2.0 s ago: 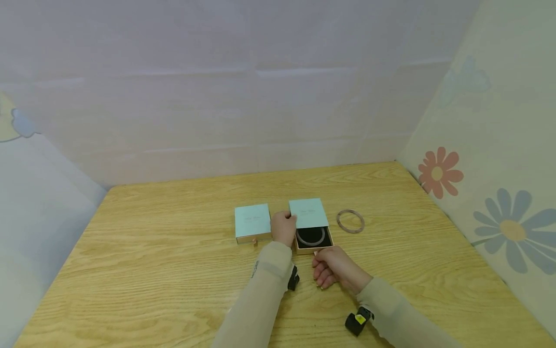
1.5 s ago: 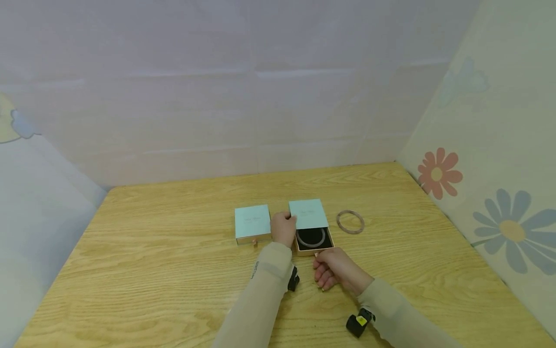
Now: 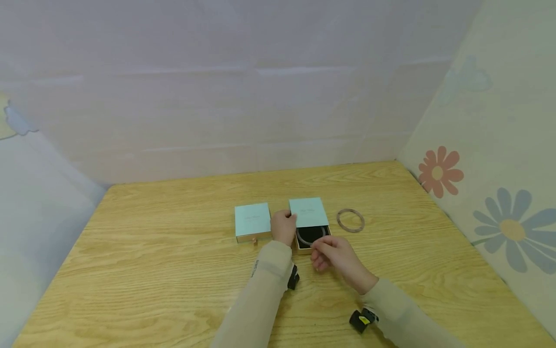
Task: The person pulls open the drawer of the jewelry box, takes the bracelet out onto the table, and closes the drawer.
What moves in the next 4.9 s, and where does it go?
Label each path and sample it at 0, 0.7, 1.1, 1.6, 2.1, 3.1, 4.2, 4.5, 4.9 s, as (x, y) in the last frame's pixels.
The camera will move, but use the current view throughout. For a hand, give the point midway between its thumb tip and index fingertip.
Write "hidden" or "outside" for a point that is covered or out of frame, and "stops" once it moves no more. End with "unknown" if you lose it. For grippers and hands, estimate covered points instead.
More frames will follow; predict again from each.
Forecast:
right hand: (318, 247) (318, 236) (315, 238) (309, 240) (309, 246) (309, 245) (315, 246) (316, 244) (319, 239)

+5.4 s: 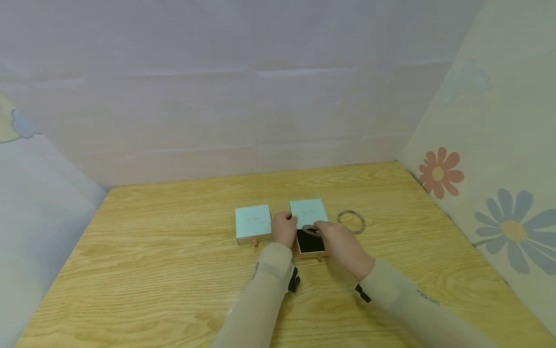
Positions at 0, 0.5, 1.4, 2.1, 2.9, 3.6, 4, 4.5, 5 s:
pale purple bangle bracelet: (315, 230) (322, 232) (331, 229) (342, 228) (352, 229) (356, 230) (362, 231) (365, 232) (369, 231)
right hand: (323, 232) (332, 226) (345, 222) (358, 221) (369, 223) (373, 224) (379, 225) (383, 225) (387, 225)

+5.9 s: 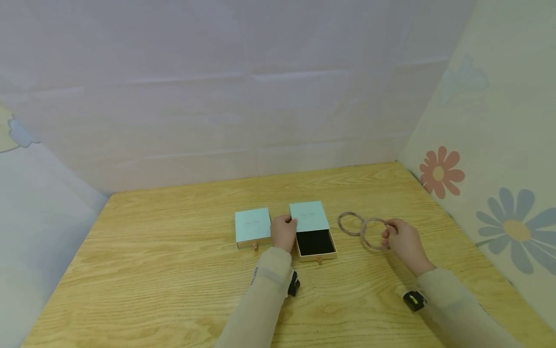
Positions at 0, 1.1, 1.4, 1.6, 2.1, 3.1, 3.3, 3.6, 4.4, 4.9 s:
pale purple bangle bracelet: (376, 234) (381, 233) (381, 232) (382, 232) (383, 231) (383, 226) (382, 225) (381, 223) stops

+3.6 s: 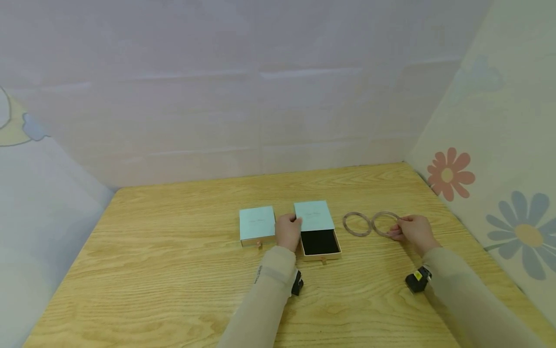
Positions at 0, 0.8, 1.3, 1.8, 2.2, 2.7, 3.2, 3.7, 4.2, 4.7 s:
right hand: (407, 223) (406, 223) (406, 225) (406, 223) (406, 223) (407, 226) (406, 225) (404, 224) (401, 228) (396, 228)

